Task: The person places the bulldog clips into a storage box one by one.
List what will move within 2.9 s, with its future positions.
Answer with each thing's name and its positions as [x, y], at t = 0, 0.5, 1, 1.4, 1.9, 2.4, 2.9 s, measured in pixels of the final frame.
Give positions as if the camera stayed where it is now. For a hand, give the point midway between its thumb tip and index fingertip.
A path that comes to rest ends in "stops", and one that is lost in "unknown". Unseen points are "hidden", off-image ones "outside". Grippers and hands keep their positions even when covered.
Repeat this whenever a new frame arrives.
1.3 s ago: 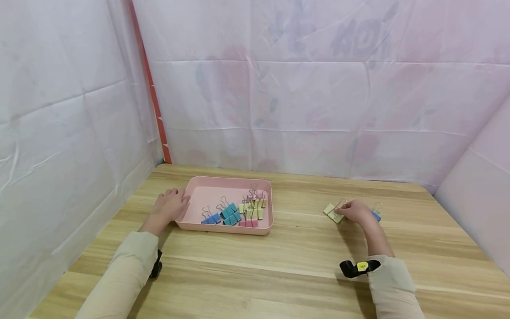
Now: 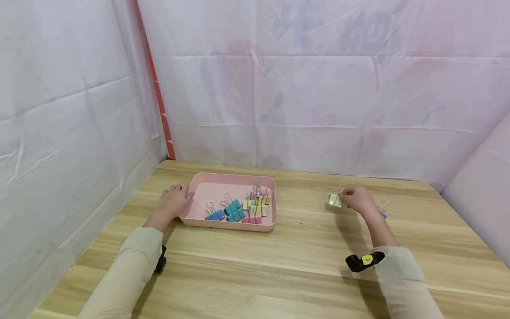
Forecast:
yellow bulldog clip: [335, 201] [328, 200] [322, 197] [317, 195] [308, 190] [300, 188] hidden
right hand: [351, 200] [343, 199] [336, 195] [330, 192] [322, 186] [312, 184] unknown

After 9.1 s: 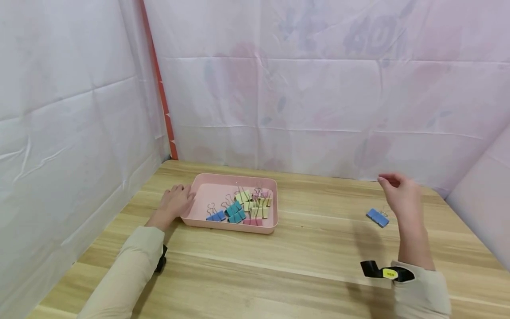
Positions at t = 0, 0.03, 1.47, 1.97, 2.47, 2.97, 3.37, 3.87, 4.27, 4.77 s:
blue bulldog clip: [378, 218] [378, 218] hidden [379, 218] [380, 215] [370, 209] [360, 208] [350, 206] [342, 203] [329, 198]

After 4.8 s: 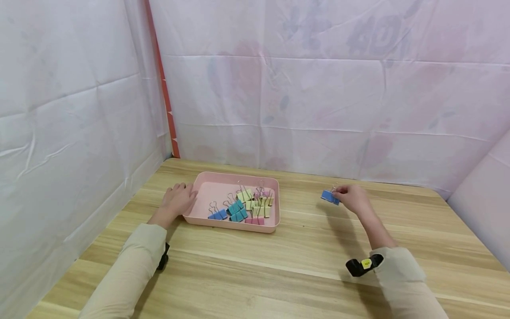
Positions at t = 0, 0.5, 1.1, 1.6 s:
blue bulldog clip: [331, 198] [318, 191] [306, 187] hidden
right hand: [344, 195] [332, 188] [317, 184] unknown

